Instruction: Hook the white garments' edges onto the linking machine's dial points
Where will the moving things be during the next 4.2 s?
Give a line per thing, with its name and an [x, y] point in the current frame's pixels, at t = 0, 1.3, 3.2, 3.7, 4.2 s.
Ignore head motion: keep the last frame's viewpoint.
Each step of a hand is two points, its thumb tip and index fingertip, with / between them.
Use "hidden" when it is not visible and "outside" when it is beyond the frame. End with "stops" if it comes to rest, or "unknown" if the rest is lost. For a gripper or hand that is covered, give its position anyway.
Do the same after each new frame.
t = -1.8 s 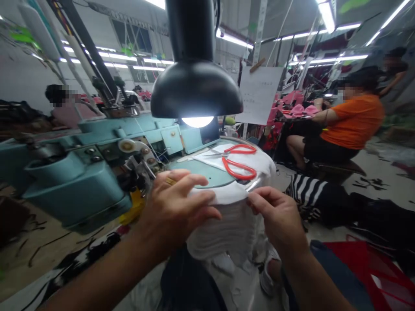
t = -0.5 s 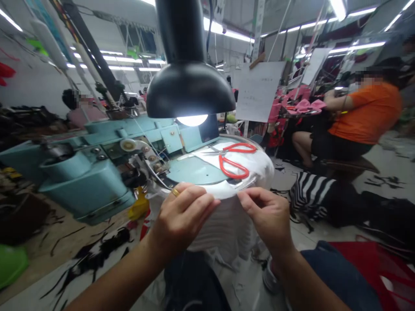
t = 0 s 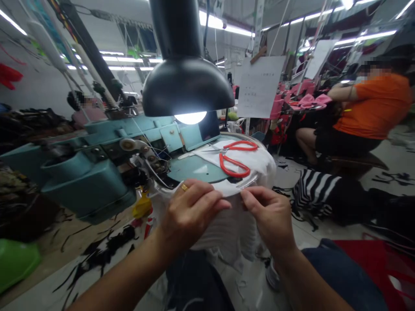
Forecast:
large white knit garment: [224, 229] [218, 226] [214, 210] [214, 210] [209, 218]
red-handled scissors: [232, 156] [232, 156] [249, 140] [240, 140] [232, 141]
left hand: [225, 203]/[223, 200] [231, 184]/[234, 189] unknown
right hand: [241, 192]/[240, 194] [236, 192]/[236, 196] [238, 145]/[241, 142] [224, 151]/[208, 155] [276, 169]/[271, 175]

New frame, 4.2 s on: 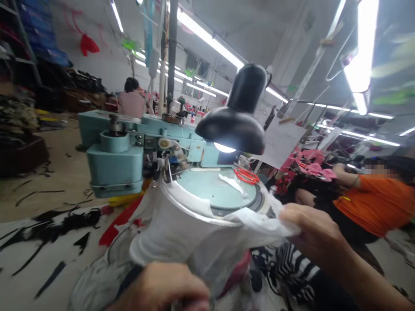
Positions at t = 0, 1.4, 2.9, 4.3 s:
large white knit garment: [195, 242] [202, 271] [190, 259] [183, 264]
left hand: [202, 292]/[209, 299] [204, 223]/[206, 221] [202, 226]/[205, 224] [205, 222]/[206, 224]
right hand: [280, 222]/[274, 224] [234, 265]/[235, 255] [231, 223]/[231, 243] [226, 227]/[223, 239]

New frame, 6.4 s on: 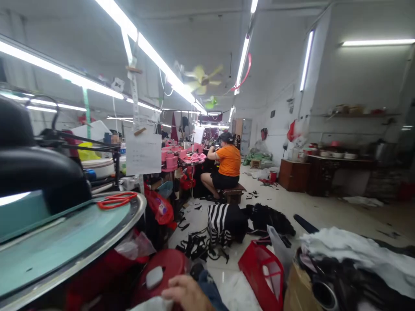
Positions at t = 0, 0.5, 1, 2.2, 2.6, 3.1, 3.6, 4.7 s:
small white knit piece: hidden hidden outside outside outside [33, 303] [34, 301] [34, 304]

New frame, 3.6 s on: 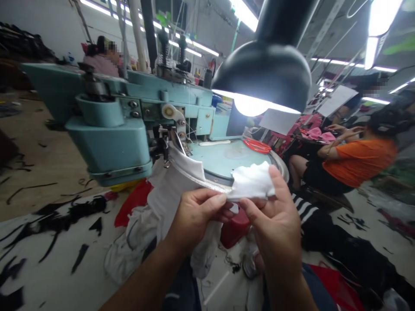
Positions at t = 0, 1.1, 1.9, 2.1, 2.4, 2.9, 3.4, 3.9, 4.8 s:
small white knit piece: [253, 183] [256, 186] [257, 186] [257, 185] [254, 190] [265, 197] [269, 195] [262, 185] [272, 202]
left hand: [229, 197]/[229, 201] [230, 196]/[229, 199] [231, 194]/[230, 198] [228, 194]/[225, 205] [226, 199]/[233, 196] [231, 197]/[234, 197] [231, 196]/[234, 196] [238, 202]/[241, 191] [241, 195]/[239, 188]
right hand: [243, 197]/[271, 167] [245, 195]/[277, 168] [251, 194]/[273, 171] [254, 193]/[273, 172] [247, 205]/[272, 175] [269, 206]/[290, 179] [274, 201]/[298, 176] [271, 198]/[281, 182] [282, 213]/[298, 194]

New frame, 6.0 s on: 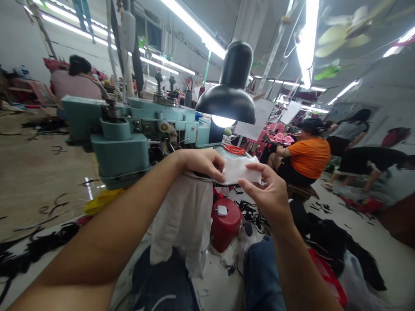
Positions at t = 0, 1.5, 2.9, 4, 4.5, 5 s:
small white knit piece: [241, 170] [246, 179] [251, 180] [249, 177] stops
left hand: [225, 183]/[218, 179] [225, 182]/[221, 179] [231, 182]/[227, 183] [232, 182]/[232, 182] [231, 181]/[230, 181] [236, 181]/[231, 181]
right hand: [240, 179]/[245, 167] [245, 189]/[259, 174] [250, 191]/[266, 173] [250, 191]/[270, 172] [250, 191]/[270, 173] [252, 188]/[268, 169]

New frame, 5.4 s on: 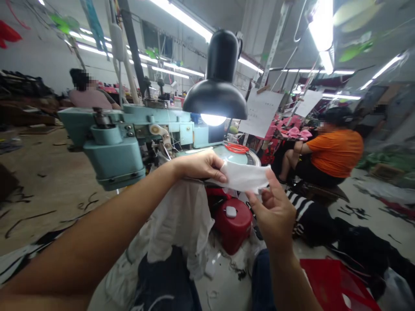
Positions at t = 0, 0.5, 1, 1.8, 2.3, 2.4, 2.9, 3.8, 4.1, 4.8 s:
small white knit piece: [245, 177] [239, 175] [243, 180] [239, 176] [237, 174] [236, 173] [233, 173] [243, 177] [244, 171] [245, 176]
left hand: [227, 184]/[227, 183] [225, 182]/[226, 181] [224, 183]/[223, 182] [225, 180]/[221, 179] [225, 179]/[222, 178] [226, 180]/[224, 178] [228, 180]/[225, 178] [235, 181]/[230, 180] [237, 179]/[233, 177] [246, 177]/[239, 178]
right hand: [248, 192]/[269, 171] [243, 188]/[262, 168] [242, 195]/[269, 170] [242, 190]/[266, 169] [240, 187]/[261, 167] [237, 186]/[259, 164] [249, 185]/[269, 166] [257, 189]/[259, 185] [254, 182]/[254, 180] [256, 185]/[255, 183]

